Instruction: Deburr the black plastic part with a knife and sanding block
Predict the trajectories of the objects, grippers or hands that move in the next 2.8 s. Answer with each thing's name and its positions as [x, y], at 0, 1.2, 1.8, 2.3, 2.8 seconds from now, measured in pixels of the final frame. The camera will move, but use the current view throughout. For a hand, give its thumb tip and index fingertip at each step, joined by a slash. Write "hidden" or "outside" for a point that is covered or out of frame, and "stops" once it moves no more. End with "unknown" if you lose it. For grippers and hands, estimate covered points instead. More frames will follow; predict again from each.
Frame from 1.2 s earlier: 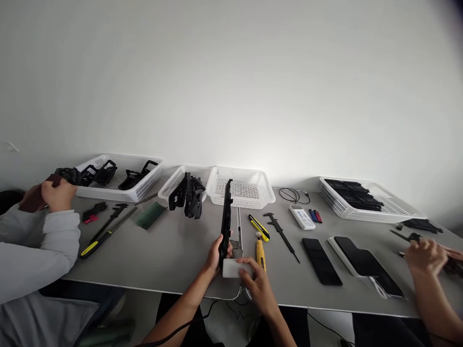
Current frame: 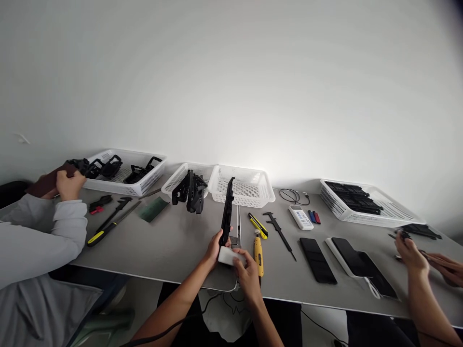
white and grey sanding block: [229, 256] [234, 249] [230, 246] stops
right hand: [237, 256]/[234, 250] [239, 251]/[235, 246] [236, 246]/[234, 243] stops

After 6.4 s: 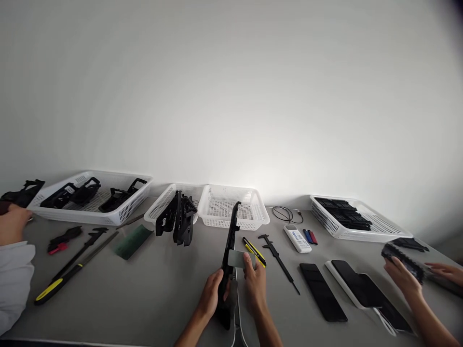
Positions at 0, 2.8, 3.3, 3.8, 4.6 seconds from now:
long black plastic part: [229, 260] [227, 258] [219, 275] stops
white and grey sanding block: hidden [246, 244] [228, 258] [227, 261] [231, 264]
left hand: [219, 270]/[222, 270] [223, 271]/[224, 257] [221, 271]/[223, 260] [224, 273]/[228, 261] [223, 271]/[224, 256]

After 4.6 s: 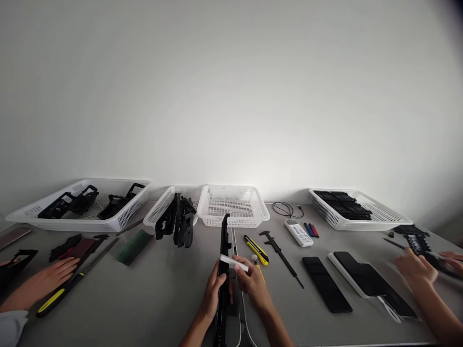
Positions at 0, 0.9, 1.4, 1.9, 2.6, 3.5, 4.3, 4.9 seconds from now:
long black plastic part: [224, 278] [224, 279] [224, 279] [221, 281] [224, 279] [214, 286] [220, 288] [219, 287]
white and grey sanding block: [233, 263] [233, 260] [242, 252] [230, 254] [240, 255] [231, 264] [234, 260] [236, 264]
left hand: [226, 272]/[226, 256] [224, 269]/[228, 257] [223, 268]/[226, 258] [223, 267]/[223, 251] [224, 269]/[224, 254] [217, 263]/[222, 279] [217, 261]/[227, 286] [217, 262]/[227, 286]
right hand: [236, 264]/[231, 263] [239, 255]/[245, 272] [246, 259]/[244, 268] [238, 263]/[234, 259] [247, 264]/[243, 258] [241, 276]/[236, 273] [241, 266]/[245, 276] [248, 265]/[249, 275]

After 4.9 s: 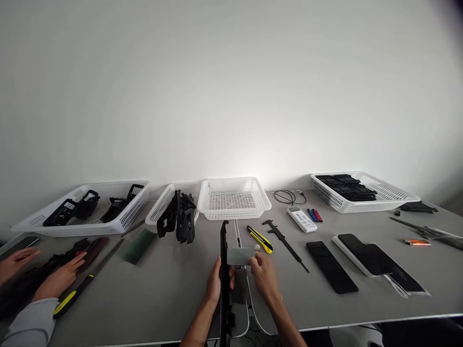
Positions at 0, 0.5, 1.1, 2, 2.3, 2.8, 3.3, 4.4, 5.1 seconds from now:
white and grey sanding block: [240, 256] [234, 247] [236, 252] [243, 248] [240, 251] [235, 256] [243, 248] [239, 249] [233, 253]
left hand: [221, 256]/[233, 278] [223, 256]/[236, 264] [224, 260]/[223, 259] [219, 259]/[234, 258] [220, 260]/[234, 264] [222, 260]/[237, 259] [224, 261]/[232, 251] [230, 263]/[229, 250] [231, 263]/[234, 254]
right hand: [252, 256]/[254, 266] [243, 254]/[240, 246] [245, 250]/[246, 246] [245, 254]/[247, 245] [239, 257]/[239, 260] [240, 252]/[244, 263] [247, 249]/[249, 259] [244, 253]/[244, 252] [239, 252]/[240, 262]

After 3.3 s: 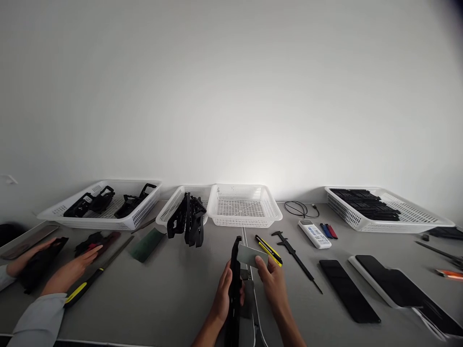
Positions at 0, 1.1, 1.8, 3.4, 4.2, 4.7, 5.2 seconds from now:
long black plastic part: [234, 291] [235, 295] [236, 294] [235, 293] [229, 291] [226, 290] [229, 283]
white and grey sanding block: [251, 256] [245, 257] [237, 261] hidden [235, 257] [235, 263] [245, 276]
left hand: [231, 268]/[238, 258] [237, 271]/[236, 257] [238, 271]/[241, 262] [238, 274]/[235, 259] [230, 268]/[232, 268] [222, 266]/[222, 266] [225, 263]/[228, 266]
right hand: [255, 258]/[256, 268] [252, 262]/[252, 261] [246, 260]/[246, 271] unknown

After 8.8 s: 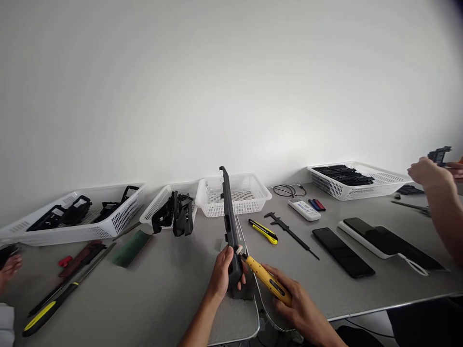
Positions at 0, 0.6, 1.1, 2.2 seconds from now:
yellow rotary tool: [267, 279] [263, 263] [257, 259] [257, 259]
right hand: [279, 303]/[260, 266] [269, 281]/[257, 248] [262, 274]/[251, 246] [263, 276]/[252, 247]

